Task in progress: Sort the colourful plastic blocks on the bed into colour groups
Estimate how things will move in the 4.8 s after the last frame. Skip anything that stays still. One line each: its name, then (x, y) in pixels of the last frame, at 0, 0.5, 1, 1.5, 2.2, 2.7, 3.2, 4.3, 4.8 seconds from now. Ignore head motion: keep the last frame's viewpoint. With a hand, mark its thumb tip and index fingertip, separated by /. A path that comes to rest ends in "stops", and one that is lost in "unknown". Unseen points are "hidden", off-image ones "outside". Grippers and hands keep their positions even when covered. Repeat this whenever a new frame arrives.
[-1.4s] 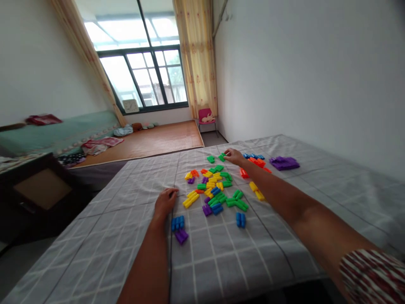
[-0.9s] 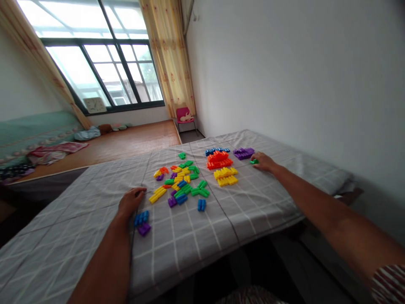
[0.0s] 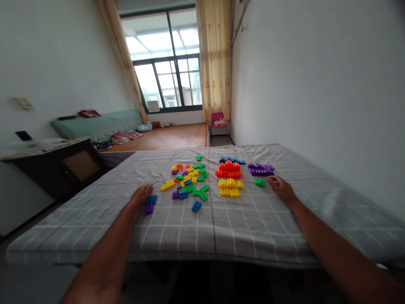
green plastic block: (179, 178) (179, 178) (179, 178) (179, 178) (179, 174) (259, 174) hidden (263, 182) (263, 182)
green plastic block: (201, 166) (201, 166) (201, 166) (201, 166) (201, 166) (201, 166) (201, 166) (201, 166) (213, 165)
left hand: (156, 185)/(155, 189) (147, 186)/(151, 189) (146, 187)/(151, 186) (146, 187)/(151, 186) (145, 187)/(150, 185) (146, 185)/(149, 184) (145, 185)/(148, 184) (146, 187)/(149, 186) (146, 187)/(150, 187)
right hand: (268, 179)/(268, 180) (241, 166)/(240, 165) (205, 174)/(205, 171) (200, 184)/(198, 184) (181, 177)/(181, 175) (255, 168)/(257, 166) unknown

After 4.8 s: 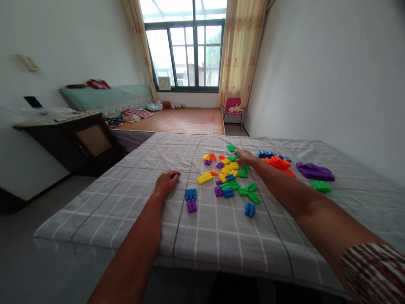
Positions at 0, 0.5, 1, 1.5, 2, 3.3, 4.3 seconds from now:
green plastic block: (257, 159) (284, 161) (326, 186) (327, 187) (323, 188) (337, 192) (337, 192)
yellow plastic block: hidden hidden hidden hidden hidden (239, 168) (274, 165)

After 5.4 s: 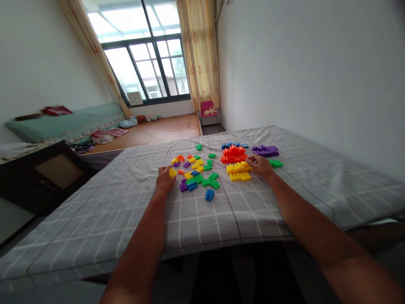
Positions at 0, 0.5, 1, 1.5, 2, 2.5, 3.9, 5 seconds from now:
yellow plastic block: (173, 172) (172, 170) (196, 168) (217, 160) (248, 171) (250, 174) stops
yellow plastic block: (188, 176) (188, 176) (188, 176) (188, 176) (188, 176) hidden (255, 173) (256, 174)
left hand: (175, 175)/(174, 166) (175, 171)/(175, 166) (194, 166)/(192, 164) (187, 164)/(188, 162) (175, 164)/(177, 161) (191, 178)/(193, 173) (186, 166)/(186, 164) (200, 184)/(202, 175)
right hand: (246, 161)/(248, 162) (249, 164)/(248, 162) (207, 172)/(205, 169) (220, 160)/(219, 156) (248, 170)/(249, 171) (252, 168)/(251, 168) (258, 171)/(259, 171) (252, 173)/(246, 169)

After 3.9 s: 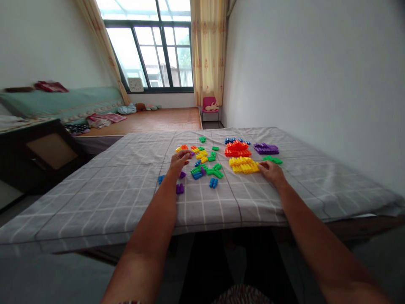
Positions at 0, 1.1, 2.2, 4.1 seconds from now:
green plastic block: (203, 168) (203, 168) (280, 154) (278, 159)
left hand: (192, 154)/(192, 153) (204, 173)/(205, 165) (194, 156)/(193, 155) unknown
right hand: (258, 166)/(259, 166) (254, 166)/(249, 162) (286, 156)/(286, 156) (287, 158)/(285, 156)

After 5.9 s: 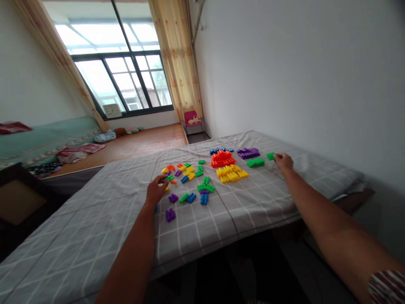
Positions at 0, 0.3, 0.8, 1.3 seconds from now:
green plastic block: (270, 156) (264, 160) stops
green plastic block: (170, 178) (172, 180) (180, 180) (183, 179)
left hand: (170, 180)/(168, 178) (173, 182)/(172, 179) (180, 184)/(178, 180) (182, 185)/(181, 182)
right hand: (274, 156)/(275, 157) (270, 158)/(271, 159) (259, 155)/(257, 149) (187, 182)/(183, 177)

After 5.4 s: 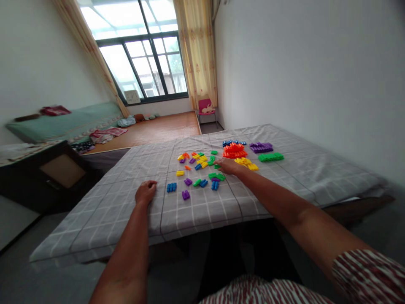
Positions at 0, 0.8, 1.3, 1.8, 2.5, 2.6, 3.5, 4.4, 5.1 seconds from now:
green plastic block: (217, 166) (267, 162) stops
green plastic block: (213, 176) (213, 176) (213, 176) (220, 165) (273, 163) stops
green plastic block: (221, 177) (221, 177) (221, 177) (221, 177) (221, 177) (221, 177) (231, 167) (276, 163) (276, 163)
right hand: (216, 166)/(217, 163) (265, 164)/(272, 161) (216, 175)/(212, 172) (221, 166)/(219, 161) (275, 162)/(278, 164) (276, 161)/(278, 163) (234, 166)/(234, 164) (270, 152)/(271, 152) (216, 159)/(212, 159)

